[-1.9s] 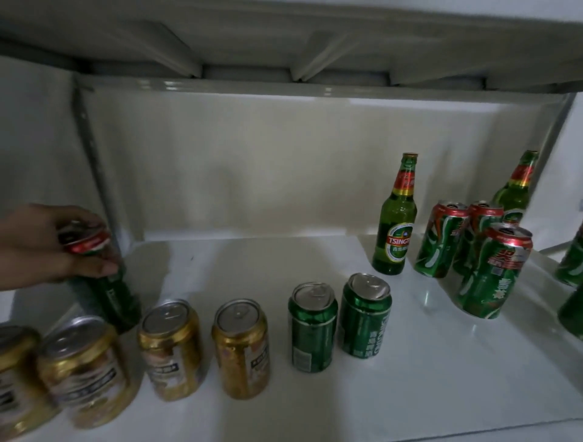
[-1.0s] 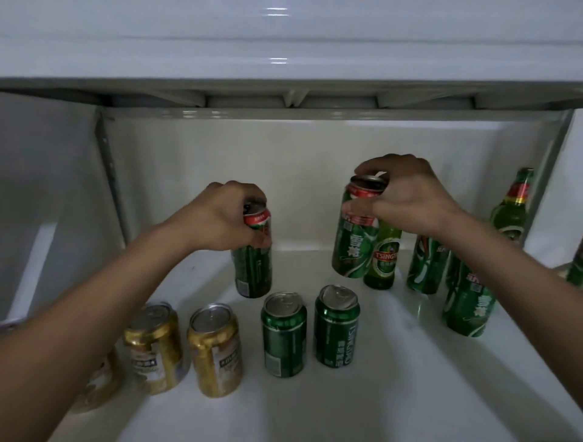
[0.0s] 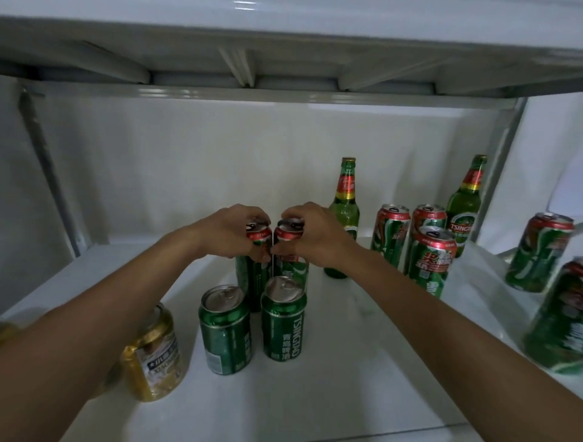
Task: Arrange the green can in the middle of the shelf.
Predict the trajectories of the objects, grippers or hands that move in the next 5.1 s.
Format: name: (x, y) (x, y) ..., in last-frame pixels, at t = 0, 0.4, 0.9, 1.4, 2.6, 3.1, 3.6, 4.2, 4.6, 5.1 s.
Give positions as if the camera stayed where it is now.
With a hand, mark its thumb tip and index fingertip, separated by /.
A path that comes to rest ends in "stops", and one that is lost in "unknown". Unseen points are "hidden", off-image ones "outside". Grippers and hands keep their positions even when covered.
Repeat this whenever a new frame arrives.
tall green can with red top: (254, 264) (258, 246) stops
tall green can with red top: (291, 255) (299, 239) stops
tall green can with red top: (560, 319) (560, 319) (560, 319) (560, 319) (471, 316) (372, 297) (348, 292) (344, 297) (344, 269) (344, 269)
tall green can with red top: hidden outside outside outside (569, 300) (437, 296) (398, 294) (401, 296) (404, 256) (404, 256)
left hand: (270, 259)/(271, 226) (328, 213)/(330, 177) (472, 249)/(475, 224) outside (534, 294)/(480, 240) (412, 278)/(362, 218) (382, 285)/(346, 240) (367, 282)/(337, 233) (513, 261)/(485, 219) (467, 251)/(447, 224)
right hand: (270, 253)/(284, 234) (398, 241)/(400, 207) outside outside (575, 295)/(554, 236) (422, 292)/(424, 236) (382, 290)/(385, 239) (393, 297)/(387, 237) (575, 248)/(569, 238) (554, 224)/(564, 202)

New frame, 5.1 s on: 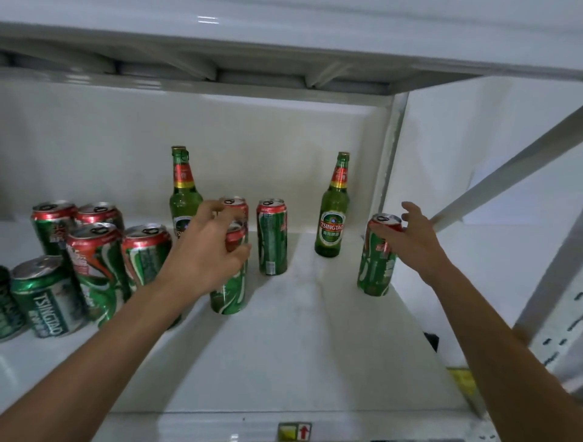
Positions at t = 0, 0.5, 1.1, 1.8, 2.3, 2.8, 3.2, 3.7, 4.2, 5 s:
tall green can with red top: (229, 272) (233, 264) (161, 275) (42, 307) (37, 321) (52, 333) stops
tall green can with red top: (379, 255) (373, 253) (263, 276) (137, 312) (109, 315) (111, 323) stops
tall green can with red top: (234, 209) (234, 209) (234, 209) (234, 209) (234, 209) (234, 209) (234, 209) (234, 209) (231, 234) (193, 266)
tall green can with red top: (271, 237) (271, 237) (271, 237) (271, 237) (271, 237) (271, 237) (271, 237) (271, 237) (275, 235) (256, 270)
left hand: (250, 244)/(244, 216) (251, 243)/(242, 209) (172, 233)/(160, 193) (51, 268)/(60, 225) (40, 298)/(58, 244) (8, 249)/(57, 239) (175, 218)/(185, 199) (244, 225)/(241, 184) (245, 224)/(242, 194) (202, 251)/(211, 208)
right hand: (371, 224)/(400, 203) (351, 235)/(372, 213) (230, 262)/(255, 218) (72, 305)/(109, 253) (27, 305)/(86, 249) (59, 284)/(147, 236) (273, 243)/(284, 236) (260, 221)/(277, 184) (264, 235)/(274, 197) (240, 267)/(251, 219)

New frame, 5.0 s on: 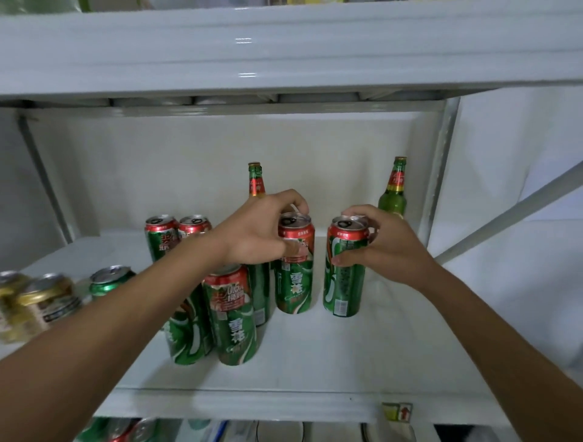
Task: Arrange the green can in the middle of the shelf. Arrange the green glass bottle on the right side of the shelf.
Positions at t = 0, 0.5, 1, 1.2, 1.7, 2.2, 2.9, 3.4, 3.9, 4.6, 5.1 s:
tall green can with red top: (294, 264) (295, 299) (285, 306) (285, 306) (285, 299) stops
tall green can with red top: (345, 267) (344, 299) (331, 301) stops
green glass Tsingtao bottle: (257, 185) (257, 185) (257, 185) (257, 185) (257, 185) (257, 185) (271, 218) (331, 211) (379, 225) (458, 264) (451, 284)
green glass Tsingtao bottle: (394, 196) (394, 196) (394, 196) (394, 196) (394, 196) (394, 196) (395, 214) (413, 221) (457, 236) (533, 275) (538, 291)
left hand: (306, 250)/(309, 214) (313, 288)/(306, 256) (299, 290)/(296, 257) (302, 290)/(294, 260) (280, 205)/(289, 194) (271, 188)/(260, 154) (271, 179)/(273, 161) (333, 168)/(334, 143) (383, 175)/(388, 148) (462, 195)/(468, 161) (460, 216)/(464, 185)
right hand: (335, 265)/(340, 222) (330, 298)/(337, 249) (312, 299)/(325, 250) (310, 297)/(325, 246) (417, 211)/(415, 203) (393, 188)/(412, 168) (395, 194)/(405, 182) (414, 191)/(423, 182) (447, 203)/(452, 188) (498, 227)/(498, 207) (490, 241)/(490, 223)

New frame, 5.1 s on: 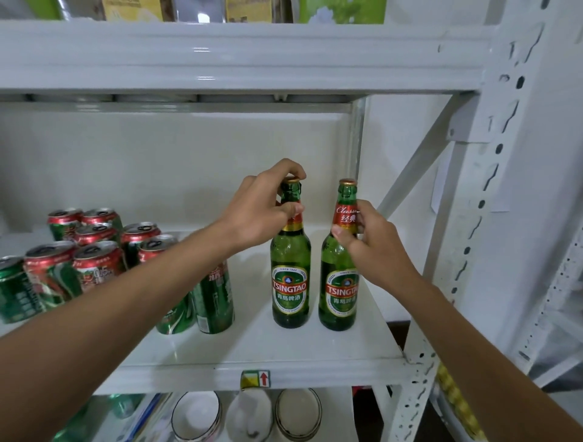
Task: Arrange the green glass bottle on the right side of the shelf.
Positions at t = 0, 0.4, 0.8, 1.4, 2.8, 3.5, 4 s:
green glass Tsingtao bottle: (291, 262) (288, 269) (270, 262) hidden hidden hidden hidden
green glass Tsingtao bottle: (341, 264) (330, 267) (314, 269) hidden hidden hidden hidden
left hand: (303, 204)/(306, 177) (304, 218)/(301, 173) (222, 220)/(209, 161) outside outside outside outside

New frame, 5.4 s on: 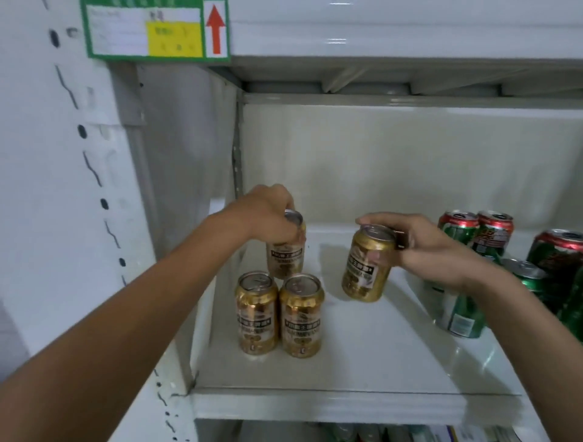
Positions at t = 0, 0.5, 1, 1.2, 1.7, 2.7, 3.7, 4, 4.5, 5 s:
short gold can: (302, 316) (302, 316) (301, 316) (301, 318) (297, 315) (316, 316) stops
short gold can: (285, 246) (258, 264) stops
short gold can: (369, 263) (303, 261) (295, 263) (297, 266) (295, 263) (298, 268) stops
short green Tsingtao can: (465, 313) (465, 313) (465, 313) (465, 313) (465, 313) (465, 313) (395, 292) (373, 304) (365, 303) (366, 304)
short green Tsingtao can: (523, 276) (523, 276) (523, 276) (523, 276) (523, 276) (523, 276) (452, 301) (415, 305) (399, 299) (405, 299)
left hand: (307, 239)/(292, 223) (268, 266)/(261, 259) (238, 243)/(246, 234) (238, 260)/(245, 250) (234, 268)/(245, 252) (481, 282)/(494, 265) (407, 291)/(414, 226) (374, 301)/(395, 246) (364, 302)/(385, 249) (372, 296)/(382, 246)
right hand: (369, 258)/(357, 223) (307, 277)/(283, 249) (300, 254)/(288, 260) (318, 253)/(292, 263) (323, 267)/(291, 271) (518, 279)/(499, 235) (464, 299)/(431, 266) (423, 305)/(391, 274) (390, 306)/(381, 273) (388, 305)/(385, 272)

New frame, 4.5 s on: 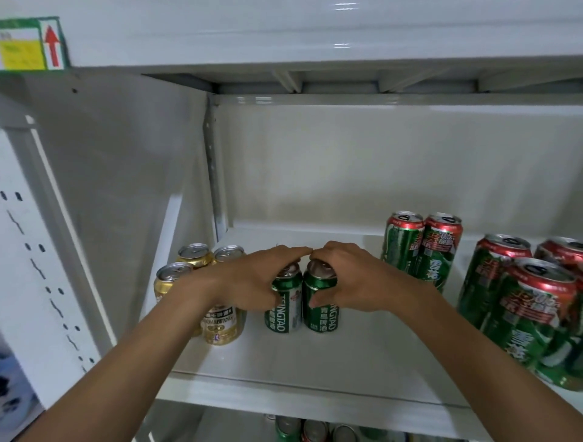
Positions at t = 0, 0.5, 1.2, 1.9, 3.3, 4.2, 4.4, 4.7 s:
tall green can with red top: (402, 242) (402, 242) (402, 242) (402, 242) (403, 259) (381, 262) (384, 272) (384, 272)
tall green can with red top: (438, 250) (438, 250) (438, 250) (438, 250) (438, 259) (419, 262) (420, 278) (420, 278)
tall green can with red top: (487, 273) (487, 273) (487, 273) (487, 273) (487, 273) (487, 273) (487, 273) (498, 254)
short green Tsingtao can: (284, 299) (285, 300) (297, 284) (309, 271) (309, 271) (309, 271) (309, 271) hidden
short green Tsingtao can: (321, 297) (323, 298) (325, 294) (342, 304) (342, 304) (342, 304) (342, 304) hidden
left hand: (283, 298)/(313, 248) (294, 293)/(314, 244) (302, 296)/(311, 240) (436, 256)/(443, 211) (415, 242)/(416, 220) (410, 236)/(416, 202) (476, 239)/(523, 216) (497, 266)/(544, 249)
right hand: (307, 303)/(309, 271) (303, 302)/(309, 270) (308, 319)/(320, 279) (522, 208)/(504, 201) (435, 243)/(418, 219) (434, 227)/(417, 201) (551, 226)/(519, 215) (576, 264)/(542, 245)

